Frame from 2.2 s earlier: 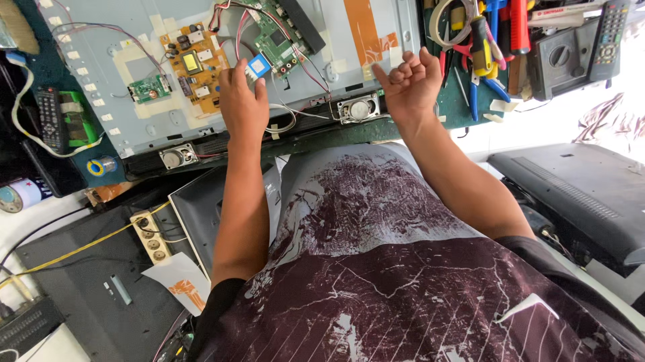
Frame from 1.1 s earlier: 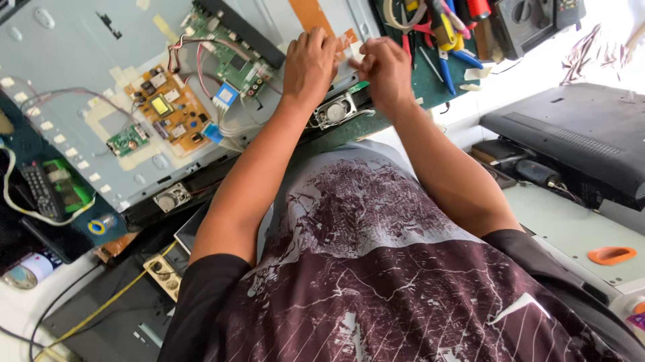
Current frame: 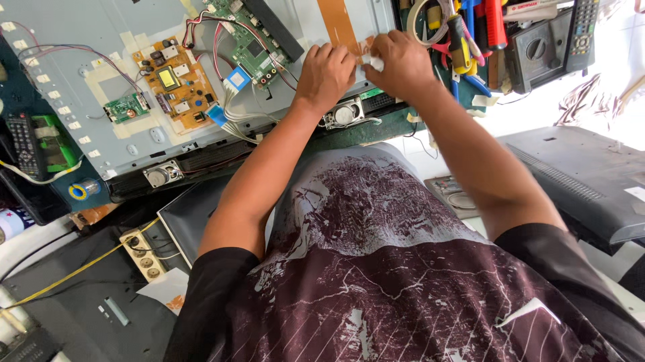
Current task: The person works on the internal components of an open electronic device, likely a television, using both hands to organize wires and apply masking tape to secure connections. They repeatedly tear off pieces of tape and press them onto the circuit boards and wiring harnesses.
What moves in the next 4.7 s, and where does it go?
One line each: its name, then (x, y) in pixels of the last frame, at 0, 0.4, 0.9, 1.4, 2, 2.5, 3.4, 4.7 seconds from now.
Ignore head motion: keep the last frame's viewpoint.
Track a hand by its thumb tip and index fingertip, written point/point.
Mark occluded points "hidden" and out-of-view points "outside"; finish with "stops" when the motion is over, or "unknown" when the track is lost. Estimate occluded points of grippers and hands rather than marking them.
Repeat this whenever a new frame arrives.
green circuit board with black bracket: (252, 42) (252, 42) (252, 42) (252, 42) (252, 42) (252, 42) (244, 25) (240, 13)
white sheet with orange tape strip: (341, 22) (341, 22) (341, 22) (341, 22) (341, 22) (341, 22) (325, 29) (349, 5)
small piece of masking tape: (373, 62) (367, 56) (366, 57) (360, 20) outside outside hidden hidden
left hand: (350, 67)/(346, 64) (352, 61)/(350, 62) (357, 58)/(347, 66) (347, 55)/(342, 52) (336, 56)/(331, 56) (331, 61)/(326, 63) (262, 71)/(255, 54) (269, 59)/(215, 12)
right hand: (364, 66)/(377, 54) (372, 64)/(379, 50) (372, 60)/(384, 51) (399, 29)/(414, 20) outside (334, 1)/(358, 3) (330, 37)/(333, 39) outside

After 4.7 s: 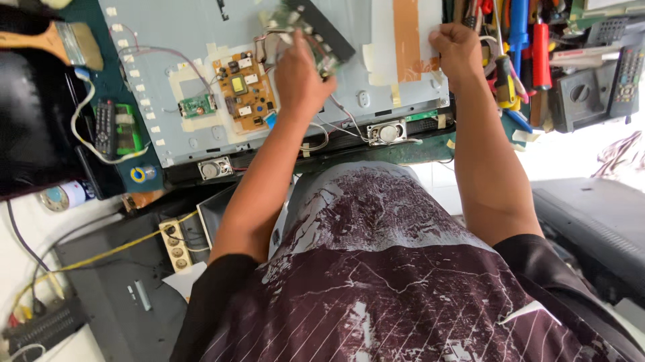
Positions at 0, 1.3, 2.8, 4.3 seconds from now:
green circuit board with black bracket: (314, 35) (376, 42) (370, 44) (368, 38)
white sheet with orange tape strip: (405, 38) hidden hidden (378, 71)
left hand: (333, 76)/(297, 32) (318, 54)/(314, 40) (354, 80)/(343, 41) (334, 22)/(340, 22)
right hand: (432, 34)/(428, 33) (404, 38)/(396, 34) (413, 51)/(408, 29) (408, 74)/(410, 72)

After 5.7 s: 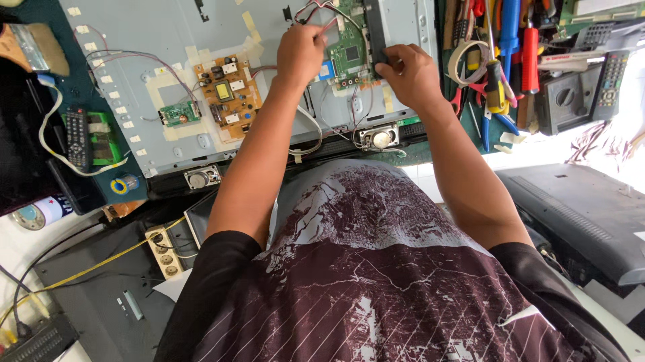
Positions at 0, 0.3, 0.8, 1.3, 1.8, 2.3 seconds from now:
white ribbon cable with blue ends: (319, 133) (319, 133) (315, 131) (314, 132) (247, 86) (256, 39)
left hand: (325, 35)/(321, 52) (316, 50)/(325, 38) (302, 141)/(293, 136) (279, 141)/(279, 158) (153, 49)/(151, 39) outside

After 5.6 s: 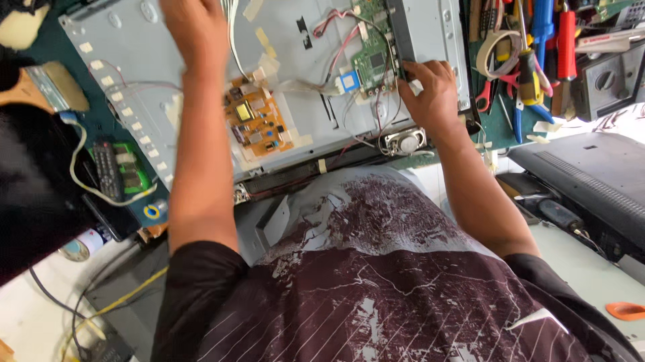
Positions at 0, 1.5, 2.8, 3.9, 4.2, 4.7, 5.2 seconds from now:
left hand: outside (316, 75)/(311, 97) (349, 97)/(334, 76) (344, 89)/(335, 75) (345, 87)/(337, 72) (349, 86)/(339, 74) (351, 84)/(342, 69)
right hand: (400, 79)/(404, 64) (401, 76)/(406, 64) (398, 79)/(403, 63) (426, 95)/(429, 81) (415, 112)/(416, 89) (365, 138)/(363, 97) (352, 135)/(364, 93)

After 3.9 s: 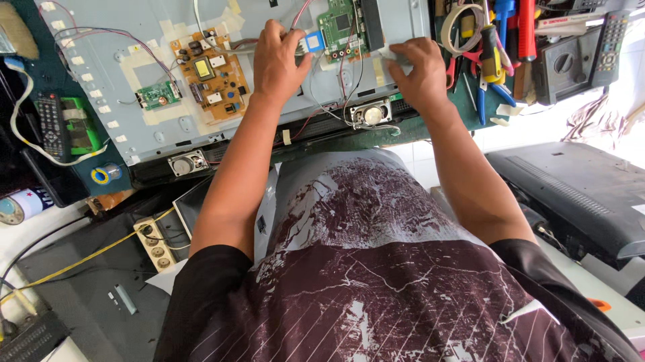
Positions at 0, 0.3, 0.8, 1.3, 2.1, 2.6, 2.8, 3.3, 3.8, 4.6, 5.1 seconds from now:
left hand: (310, 53)/(300, 35) (311, 51)/(302, 33) (314, 49)/(304, 35) (315, 45)/(306, 28) (305, 56)/(309, 32) (307, 53)/(306, 27) (305, 52)/(306, 33) (305, 55)/(304, 35) (306, 55)/(301, 33) outside (315, 65)/(308, 33)
right hand: (389, 61)/(392, 47) (380, 81)/(381, 57) (328, 104)/(328, 62) (314, 98)/(329, 57) (322, 97)/(314, 56) (364, 28)/(374, 11) (385, 7)/outside outside (388, 45)/(383, 27) stops

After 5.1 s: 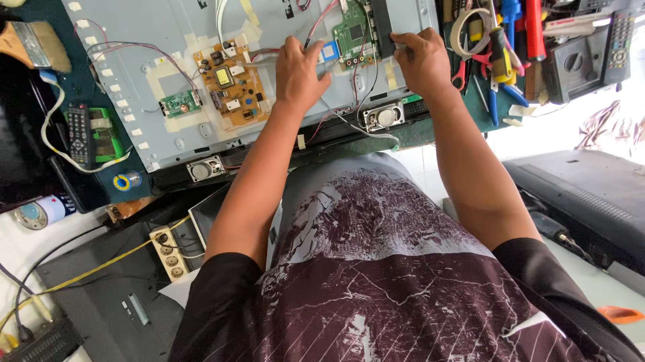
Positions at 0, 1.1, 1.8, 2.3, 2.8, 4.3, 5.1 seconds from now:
roll of masking tape: (473, 33) (473, 33) (473, 33) (468, 32) (376, 181) (317, 241) (358, 201)
left hand: (327, 72)/(320, 43) (326, 86)/(311, 68) (284, 158)/(276, 154) (274, 196)/(268, 182) (303, 226)/(303, 208) (327, 253)/(327, 248) (363, 216)/(362, 210)
right hand: (399, 50)/(394, 34) (399, 50)/(393, 34) (530, 90)/(531, 84) (467, 50)/(467, 39) (408, 174)/(398, 170) (333, 250)/(337, 244) (372, 214)/(377, 199)

